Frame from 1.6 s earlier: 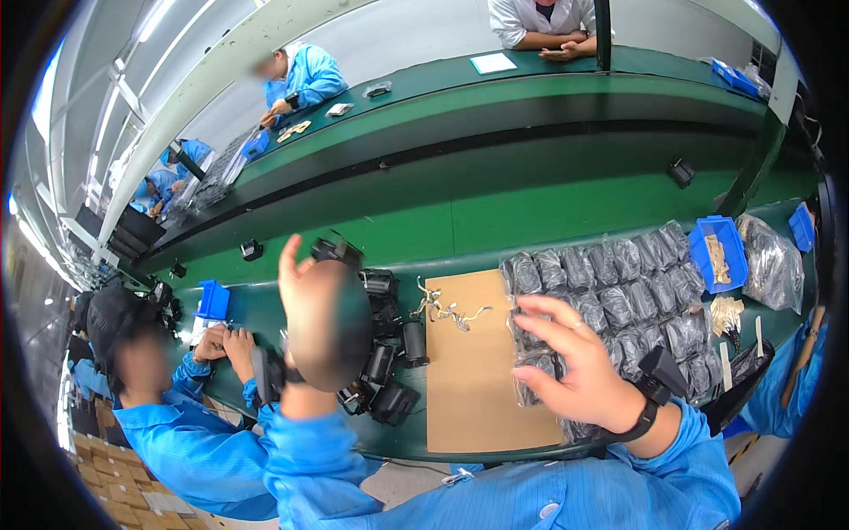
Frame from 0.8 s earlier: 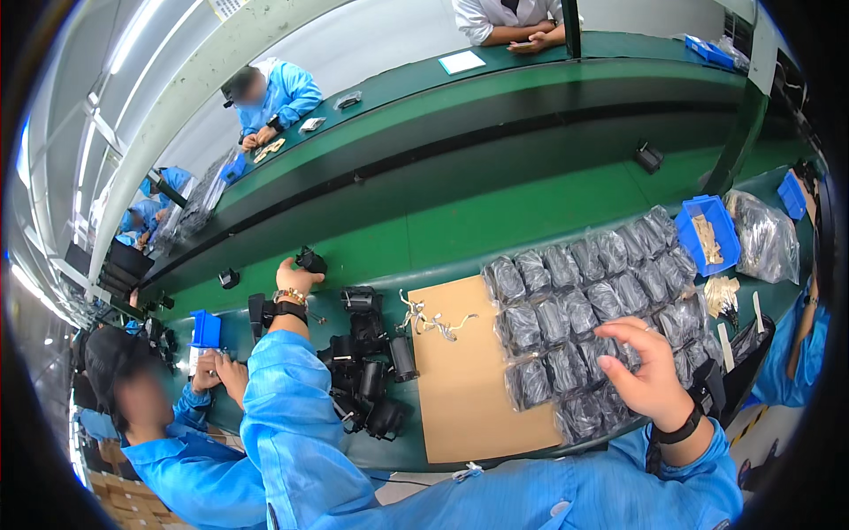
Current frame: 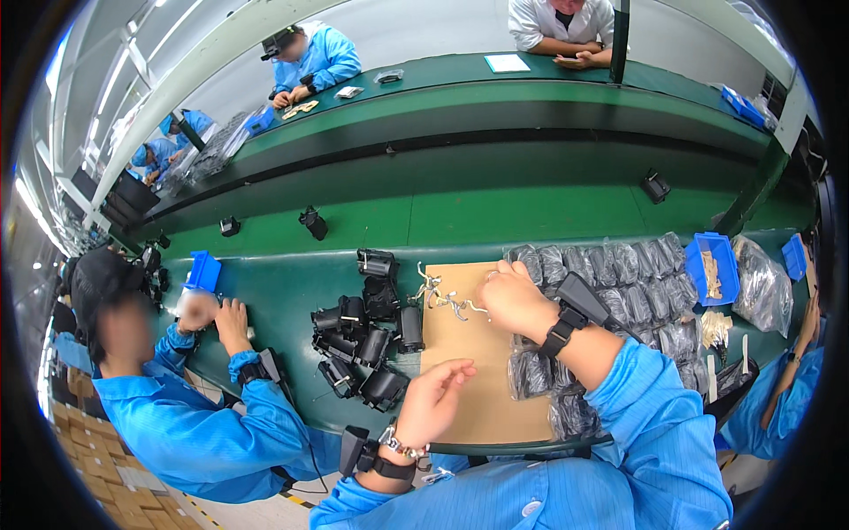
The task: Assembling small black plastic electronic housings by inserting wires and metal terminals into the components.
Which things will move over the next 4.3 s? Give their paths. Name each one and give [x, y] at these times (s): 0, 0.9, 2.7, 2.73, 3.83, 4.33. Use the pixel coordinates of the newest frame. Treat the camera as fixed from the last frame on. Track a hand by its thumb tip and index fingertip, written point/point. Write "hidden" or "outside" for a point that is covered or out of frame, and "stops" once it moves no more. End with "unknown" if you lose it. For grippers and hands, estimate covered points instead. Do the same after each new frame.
thin wire with cream connector: [478, 309] [475, 348] [514, 384] [514, 382] [526, 385] [557, 378]
small metal terminal: hidden hidden [720, 276] [719, 271] [531, 384] [552, 379]
left hand: [462, 378]/[471, 364] [460, 355]/[470, 346] [500, 391]/[497, 365] [500, 391]/[497, 364] [503, 393]/[505, 377] [377, 320]/[354, 266]
right hand: [492, 303]/[492, 305] [505, 357]/[494, 339] [726, 275]/[723, 272] [723, 272]/[721, 267] [543, 389]/[537, 383] [561, 383]/[560, 380]

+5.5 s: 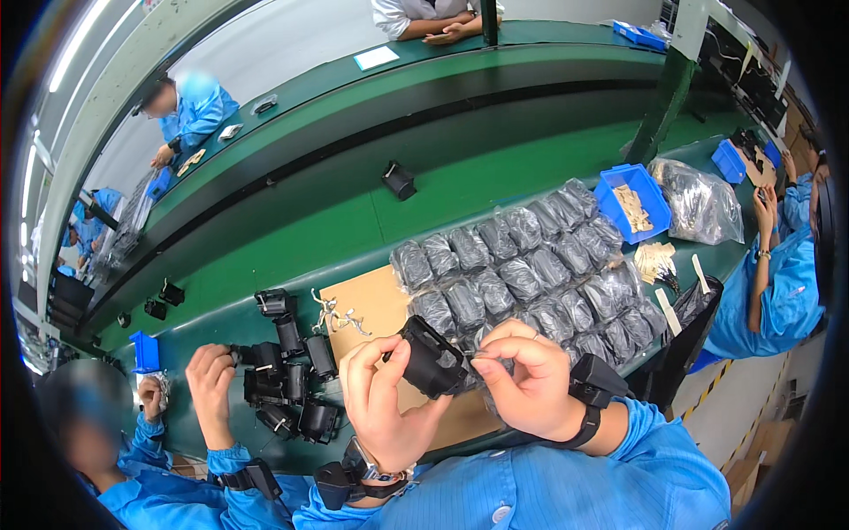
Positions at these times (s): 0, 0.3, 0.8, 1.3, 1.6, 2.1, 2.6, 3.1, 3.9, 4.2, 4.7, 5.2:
black plastic housing: [428, 358] [446, 351] [430, 347] [409, 355] [406, 358] [408, 361] [407, 361] [411, 361] [409, 361] [413, 362] [409, 364] [423, 362]
left hand: [442, 384]/[406, 345] [451, 383]/[424, 338] [457, 376]/[402, 320] [454, 368]/[389, 330] [454, 379]/[385, 340] [425, 369]/[385, 348] [420, 371]/[393, 356] [422, 374]/[387, 336] [421, 375]/[386, 341] [424, 376]/[392, 343] [428, 380]/[390, 344] [438, 386]/[397, 349]
right hand: [477, 361]/[480, 358] [476, 361]/[477, 358] [462, 374]/[467, 371] [450, 364]/[451, 363] [450, 368]/[451, 366] [444, 377]/[449, 351] [447, 368]/[445, 360] [451, 371]/[451, 367] [448, 370]/[446, 366] [453, 367]/[451, 364] [453, 367]/[444, 351] [462, 368]/[456, 361]

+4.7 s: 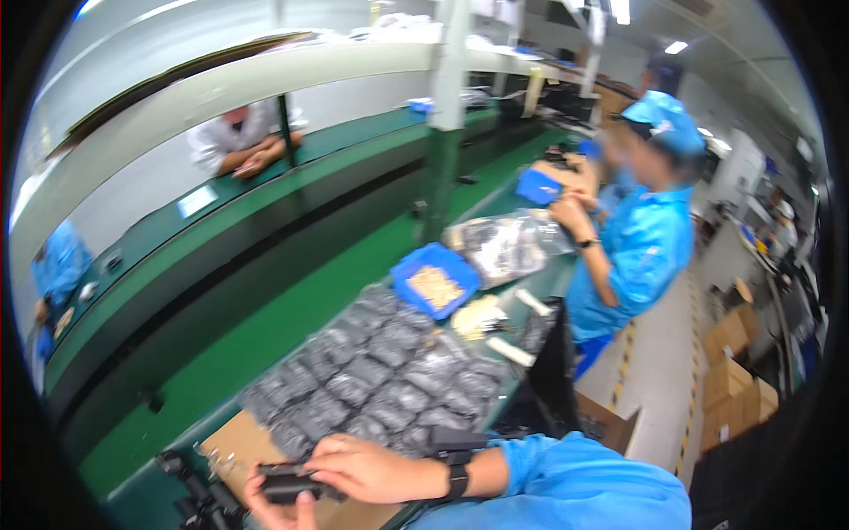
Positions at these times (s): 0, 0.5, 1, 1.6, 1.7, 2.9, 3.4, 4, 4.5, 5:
thin wire with cream connector: hidden hidden [312, 461] [311, 476] [307, 477] [299, 485] [298, 478] [297, 470] [287, 477] [286, 479]
left hand: [307, 492]/[265, 472] [319, 494]/[270, 475] [313, 493]/[262, 465] [319, 489]/[306, 476] [311, 489]/[299, 478] [302, 495]/[292, 487] [301, 495]/[290, 483] [307, 491]/[297, 481] [298, 492]/[289, 484] [297, 498]/[285, 488]
right hand: [322, 477]/[308, 466] [329, 475]/[322, 471] [326, 465]/[315, 460] [324, 476]/[309, 473] [322, 477]/[310, 473] [323, 489]/[311, 484] [329, 480]/[314, 477] [328, 478]/[318, 476] [320, 483]/[304, 480] [315, 483]/[309, 479]

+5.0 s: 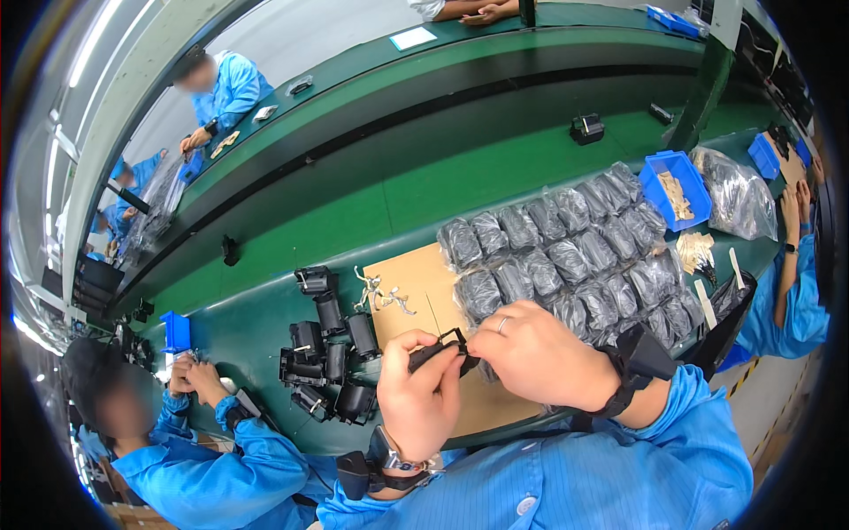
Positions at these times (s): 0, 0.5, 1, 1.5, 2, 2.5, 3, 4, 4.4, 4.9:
black plastic housing: [442, 354] [445, 363] [442, 362] [428, 358] [429, 364] [426, 366] [443, 357] [448, 352] [437, 344] [431, 345]
thin wire with cream connector: [456, 339] [452, 341] [452, 342] [446, 341] [449, 350] [444, 346] hidden hidden [459, 356] hidden
left hand: [455, 364]/[451, 350] [447, 361]/[446, 345] [454, 368]/[449, 354] [448, 364]/[440, 352] [455, 374]/[452, 363] [455, 371]/[439, 355] [434, 366]/[446, 349] [427, 352]/[430, 336] [474, 363]/[423, 315] [462, 368]/[415, 333]
right hand: [490, 354]/[485, 347] [479, 350]/[475, 350] [478, 356]/[468, 354] [463, 354]/[457, 353] [468, 366]/[461, 364] [480, 366]/[469, 361] [475, 356]/[469, 349] [476, 372]/[481, 364] [477, 355]/[464, 348] [468, 365]/[465, 355]

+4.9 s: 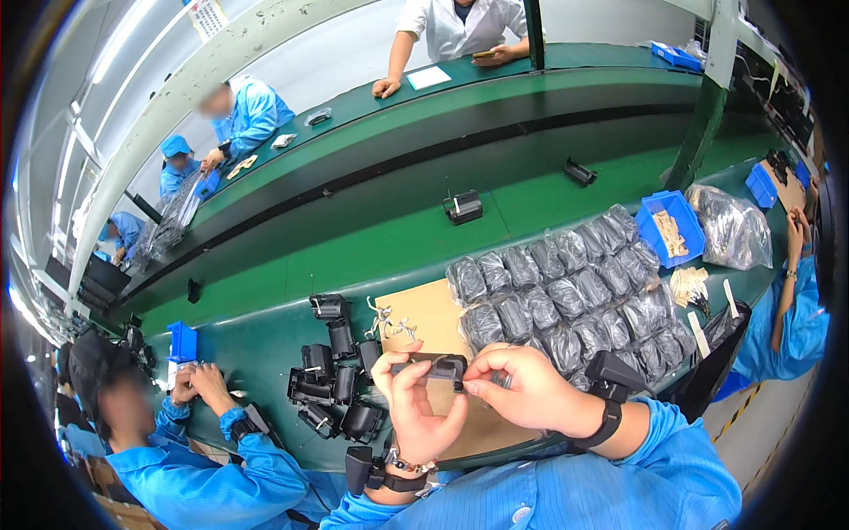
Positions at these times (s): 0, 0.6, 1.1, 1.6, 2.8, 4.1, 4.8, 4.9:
black plastic housing: [436, 370] [432, 376] [467, 378] [480, 384] [386, 362] [272, 270] stops
left hand: [464, 392]/[423, 358] [450, 390]/[439, 375] [469, 396]/[468, 352] [466, 396]/[476, 352] [369, 377]/[361, 355] [231, 358]/[209, 324] [284, 281]/[283, 275] [280, 273]/[278, 273]
right hand: [470, 388]/[467, 379] [471, 391]/[464, 391] [492, 401]/[489, 391] [494, 383]/[491, 371] [497, 394]/[497, 368] [506, 374]/[501, 358] [559, 358]/[559, 347] [561, 350]/[562, 340]

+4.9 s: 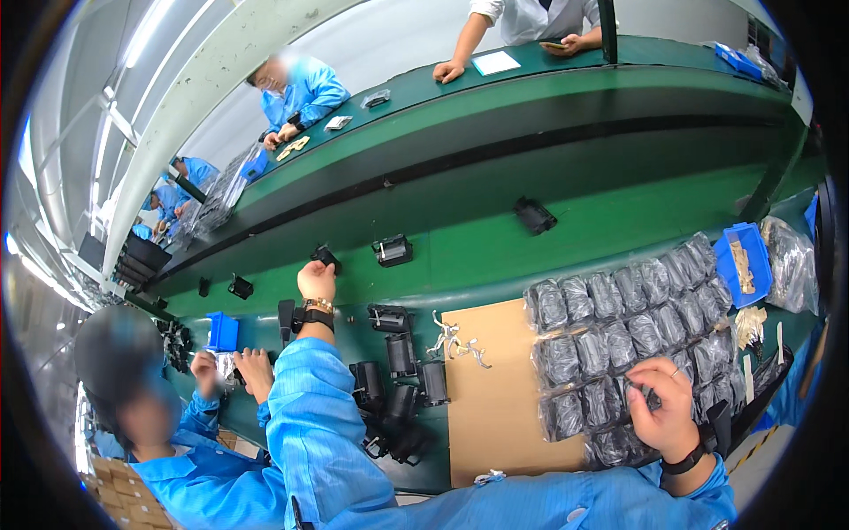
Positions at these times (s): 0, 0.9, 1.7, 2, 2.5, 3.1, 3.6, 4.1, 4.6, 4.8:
black plastic housing: [325, 258] [264, 309] stops
thin wire with cream connector: [480, 359] [480, 359] [481, 356] [502, 414] [537, 407] [540, 411] [546, 411] [550, 460] [550, 467] hidden
small metal terminal: hidden hidden hidden hidden hidden [747, 257] [705, 294] [555, 456] [554, 465] hidden
left hand: [333, 268]/[330, 267] [318, 281]/[308, 271] [468, 418]/[470, 408] [494, 415]/[501, 407] [533, 418]/[534, 415] [531, 417]/[535, 414] [541, 421]/[542, 416] [543, 458]/[564, 437] [533, 478]/[552, 446] [459, 460]/[451, 445]
right hand: [632, 392]/[635, 383] [598, 395]/[597, 383] [482, 345]/[483, 342] [512, 410]/[504, 410] [547, 419]/[548, 411] [750, 263]/[748, 261] [708, 309]/[705, 301] [561, 463]/[548, 456] [561, 467]/[554, 465] [594, 451]/[591, 449]

